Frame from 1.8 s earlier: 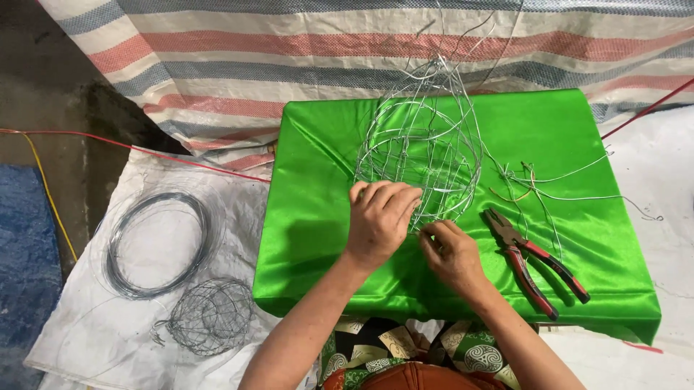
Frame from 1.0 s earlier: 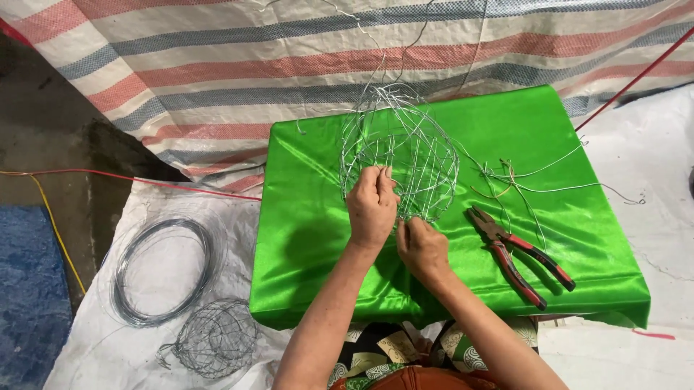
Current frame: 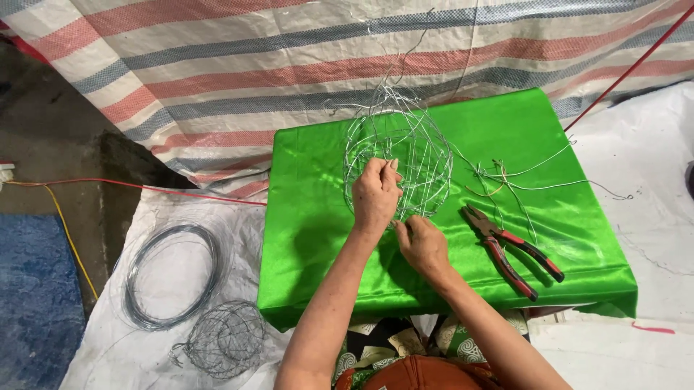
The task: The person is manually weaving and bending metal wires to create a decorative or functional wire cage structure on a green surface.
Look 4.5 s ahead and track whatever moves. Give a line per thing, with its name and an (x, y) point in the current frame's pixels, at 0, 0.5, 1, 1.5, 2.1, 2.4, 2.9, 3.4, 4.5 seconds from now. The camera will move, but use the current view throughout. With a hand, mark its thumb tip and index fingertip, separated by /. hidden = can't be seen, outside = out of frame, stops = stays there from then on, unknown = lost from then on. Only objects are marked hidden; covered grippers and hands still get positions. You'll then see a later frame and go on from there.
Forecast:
large silver wire cage: (398, 158) (396, 162) (394, 146) (385, 152) (383, 151) (385, 153) (380, 149) (385, 148) (385, 141)
left hand: (392, 161)/(395, 171) (396, 165)/(393, 163) (415, 181)/(410, 179) (403, 193)/(403, 198) (407, 183)/(406, 189) (411, 180)/(408, 177) (402, 179)/(403, 169) (395, 165)/(390, 145) (392, 153)/(390, 150)
right hand: (396, 225)/(408, 232) (398, 225)/(405, 233) (416, 176)/(412, 171) (385, 165)/(401, 175) (396, 149)/(393, 162) (396, 156)/(398, 163) (420, 135)/(421, 131) (421, 77)/(419, 85) (388, 112)/(380, 108)

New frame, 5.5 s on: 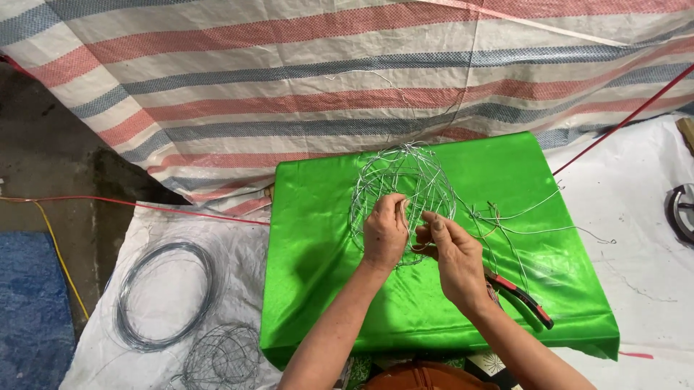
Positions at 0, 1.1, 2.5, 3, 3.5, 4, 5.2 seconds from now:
large silver wire cage: (402, 204) (398, 205) (391, 214) (398, 211) (398, 209) (395, 207) (390, 204)
left hand: (409, 201)/(405, 200) (403, 208)/(404, 207) (405, 208)/(404, 204) (411, 213)/(412, 206) (420, 217)/(415, 210) (423, 213)/(415, 202) (419, 217)/(416, 227)
right hand: (437, 219)/(425, 212) (407, 218)/(405, 220) (419, 189)/(430, 196) (410, 182)/(410, 182) (412, 177)/(407, 172) (418, 181)/(411, 171) (408, 164)/(410, 169)

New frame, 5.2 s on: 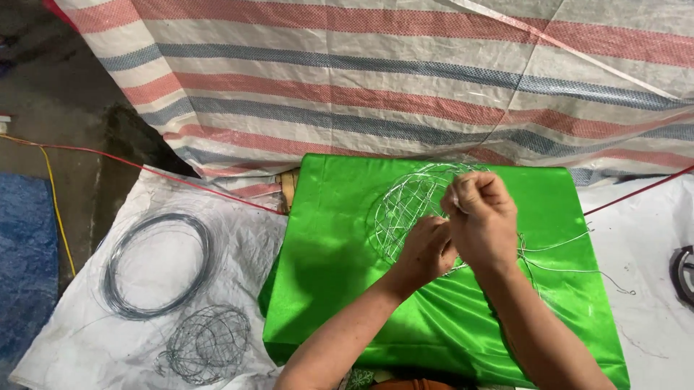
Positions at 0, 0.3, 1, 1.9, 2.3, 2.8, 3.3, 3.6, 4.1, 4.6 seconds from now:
large silver wire cage: (429, 217) (429, 215) (424, 218) (432, 218) (433, 227) (445, 235) (432, 224) (419, 224) (418, 219) (417, 215)
left hand: (452, 235)/(448, 245) (458, 234)/(459, 231) (451, 231)/(441, 224) (441, 224)/(439, 224) (425, 258)/(422, 235) (444, 204)/(444, 190) (454, 185)/(467, 179) (456, 165)/(457, 164) (360, 235)/(357, 220) (369, 228)/(367, 222)
right hand: (464, 180)/(464, 186) (477, 154)/(476, 160) (471, 176)/(457, 192) (473, 185)/(469, 204) (510, 255)/(510, 239) (435, 243)/(446, 230) (424, 217)/(422, 216) (419, 226)/(420, 227) (517, 251)/(521, 240) (462, 238)/(476, 222)

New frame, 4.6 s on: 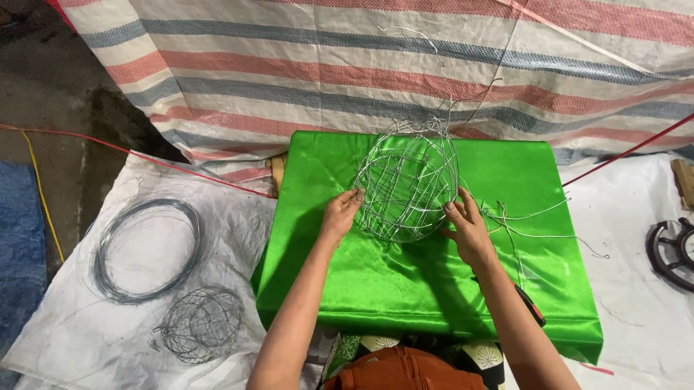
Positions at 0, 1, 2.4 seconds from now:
large silver wire cage: (407, 182) (392, 187) (397, 189)
left hand: (361, 197)/(358, 192) (356, 205)/(352, 204) (353, 213)/(352, 209)
right hand: (449, 200)/(462, 188) (435, 214)/(445, 195) (442, 221)/(440, 213)

